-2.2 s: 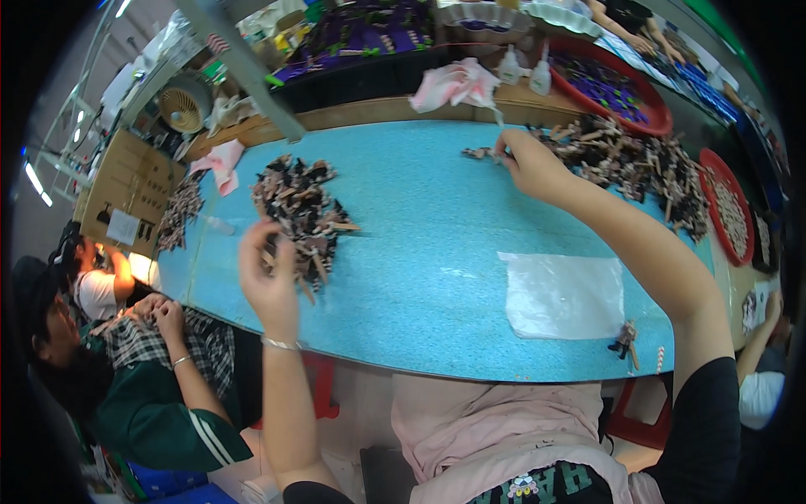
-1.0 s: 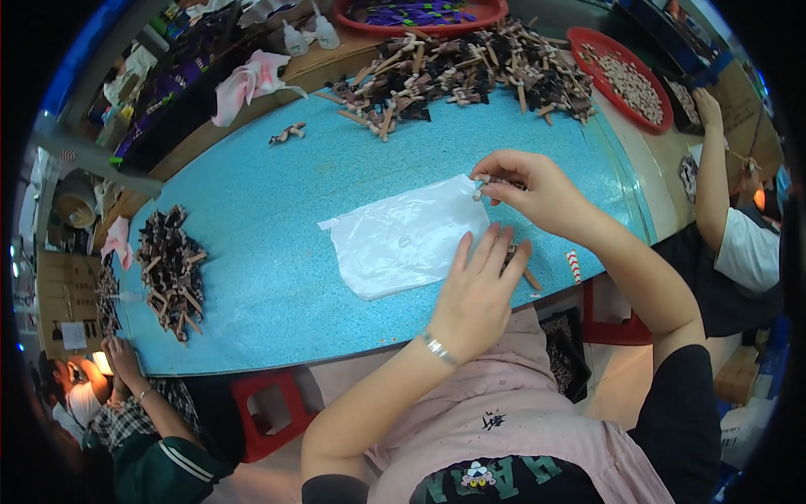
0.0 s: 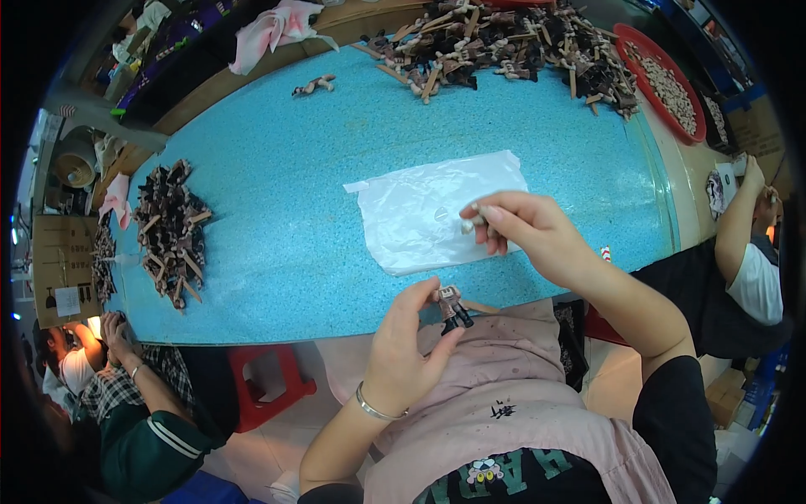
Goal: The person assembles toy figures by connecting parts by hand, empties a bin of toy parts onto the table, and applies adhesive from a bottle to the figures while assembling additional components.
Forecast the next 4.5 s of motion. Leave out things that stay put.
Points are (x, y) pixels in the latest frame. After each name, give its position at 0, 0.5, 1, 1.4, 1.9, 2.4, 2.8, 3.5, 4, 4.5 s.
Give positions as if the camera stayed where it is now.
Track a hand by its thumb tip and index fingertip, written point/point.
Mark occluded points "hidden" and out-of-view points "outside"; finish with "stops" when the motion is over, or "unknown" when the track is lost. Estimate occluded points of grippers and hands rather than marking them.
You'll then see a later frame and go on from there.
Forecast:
toy part with black cape and tan sword: (453, 309) (445, 293) (447, 292) (449, 294) (462, 314) (480, 342) (458, 319) (451, 336) (422, 288) (440, 285)
mauve and cream toy figure body: (474, 220) (453, 312) (451, 311) (451, 313) (439, 305) (463, 352) (452, 336) (454, 353) (422, 312) (441, 308)
left hand: (459, 332)/(435, 280) (458, 328)/(426, 267) (455, 331)/(431, 279) (438, 312)/(436, 294) (422, 323)/(414, 306) (466, 355)/(464, 337) (452, 343)/(420, 299) (468, 372)/(460, 322) (360, 308)/(411, 280) (381, 302)/(428, 279)
right hand: (485, 222)/(468, 220) (477, 324)/(457, 306) (470, 321)/(452, 302) (465, 325)/(454, 308) (486, 312)/(479, 309) (481, 334)/(490, 347) (463, 347)/(463, 314) (464, 357)/(445, 316) (445, 340)/(450, 298) (462, 337)/(472, 297)

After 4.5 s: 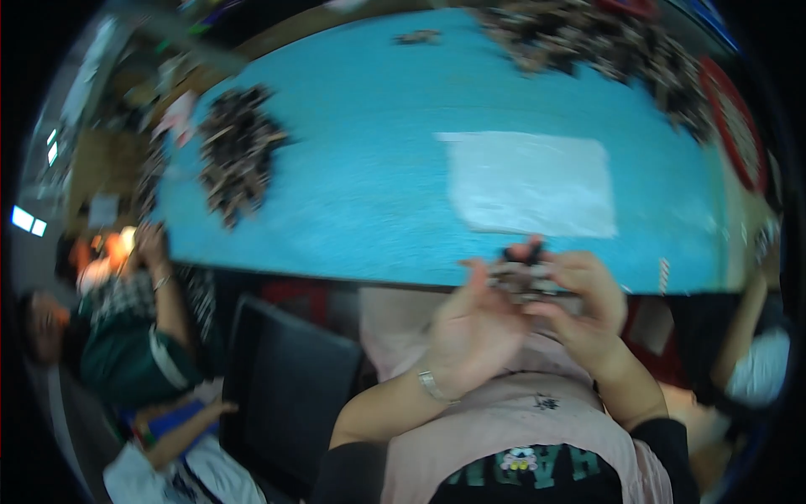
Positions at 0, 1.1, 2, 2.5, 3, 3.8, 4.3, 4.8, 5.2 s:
black plastic bin: hidden hidden (551, 386) (551, 386) (551, 386) (548, 383) (560, 401) (553, 405) (561, 408)
heap of mauve and cream toy parts: hidden hidden (548, 385) (548, 385) (548, 385) (546, 382) (557, 400) (552, 404) (559, 407)
left hand: (466, 257)/(515, 245) (297, 272)/(289, 279) (628, 311)/(650, 305) (631, 271)/(655, 271) (627, 252)/(639, 255) (623, 238)/(621, 227) (634, 233)/(649, 224) (557, 401)/(557, 392) (544, 369)/(532, 359)
right hand: (528, 312)/(552, 274) (526, 301)/(518, 300) (567, 363)/(563, 359) (495, 404)/(494, 399) (452, 400)/(449, 399) (479, 384)/(472, 388) (482, 407)/(480, 404) (476, 410)/(476, 408) (470, 406)/(471, 402)

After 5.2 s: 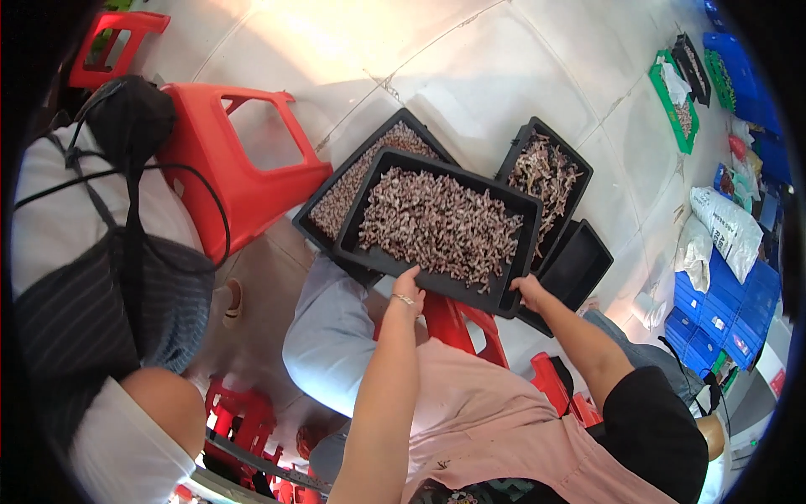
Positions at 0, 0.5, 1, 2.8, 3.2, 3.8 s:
black plastic bin: (440, 231) (441, 232) (422, 260) (372, 409) outside outside
heap of mauve and cream toy parts: (440, 227) (443, 227) (421, 252) (369, 423) outside outside
left hand: (415, 266)/(416, 272) (408, 270)/(406, 278) (422, 296)/(432, 301) (426, 435)/(429, 434) outside outside
right hand: (507, 287)/(503, 277) (508, 303)/(510, 282) (558, 297)/(558, 266) (342, 390)/(338, 378) outside/(354, 498) outside

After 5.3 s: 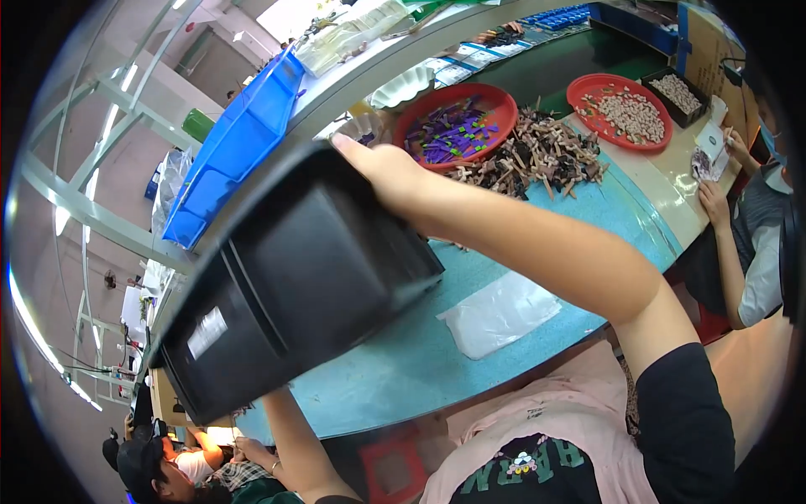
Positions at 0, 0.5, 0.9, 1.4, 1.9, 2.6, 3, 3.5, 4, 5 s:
black plastic bin: (296, 277) (288, 236) (297, 217) (270, 211) (259, 206) (339, 185) (319, 197) (326, 205) (333, 206) (313, 195)
heap of mauve and cream toy parts: hidden hidden hidden hidden hidden (312, 325) (310, 326) (313, 327) (378, 325) (390, 301)
left hand: (305, 291)/(356, 284) (266, 241)/(313, 237) (264, 227)/(308, 227) (238, 251)/(275, 250) (226, 264)/(256, 262) (229, 248)/(251, 230) (230, 236)/(248, 219) (230, 233)/(244, 219) (220, 220)/(236, 206) (188, 234)/(211, 217)
right hand: (345, 139)/(339, 185) (378, 162)/(369, 189) (379, 152)/(376, 179) (357, 144)/(355, 172) (354, 126)/(352, 156) (422, 128)/(413, 135) (387, 122)/(392, 138) (391, 120)/(390, 134) (400, 109)/(398, 116) (380, 87)/(382, 105)

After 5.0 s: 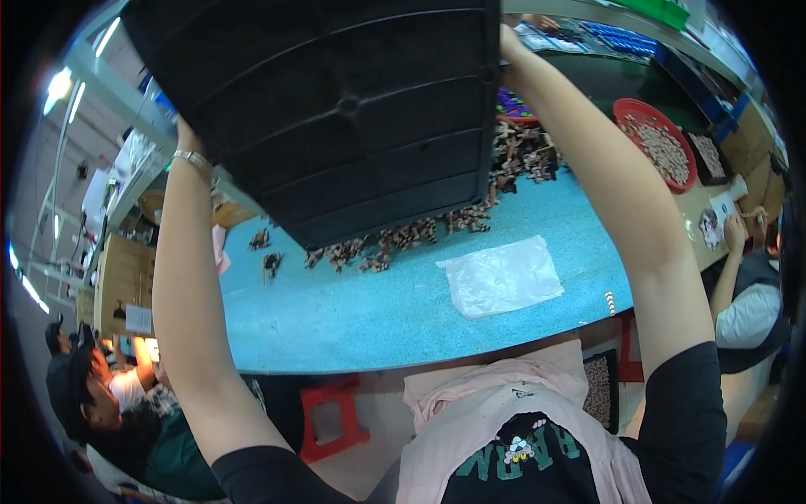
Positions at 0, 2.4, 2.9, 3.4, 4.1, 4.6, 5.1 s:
black plastic bin: (340, 101) (331, 110) (717, 374) outside (613, 455) outside outside
left hand: (179, 114)/(211, 100) (240, 300)/(239, 295) (733, 272)/(726, 253) outside/(646, 490) (595, 461)/(613, 448) (580, 451)/(580, 452) (574, 444)/(572, 442)
right hand: (458, 19)/(446, 38) (511, 20)/(497, 39) (744, 392)/(743, 369) outside (576, 479)/(572, 476) (494, 495)/(489, 497) (456, 480)/(450, 481)

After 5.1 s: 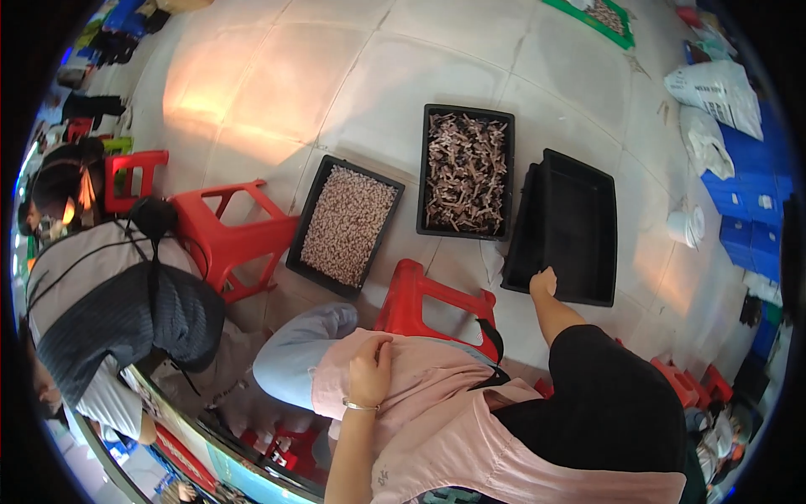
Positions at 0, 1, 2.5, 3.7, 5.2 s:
left hand: (387, 344)/(388, 340) (352, 350)/(349, 345) outside outside outside
right hand: (538, 271)/(544, 271) (411, 220)/(412, 225) outside (320, 493)/outside outside

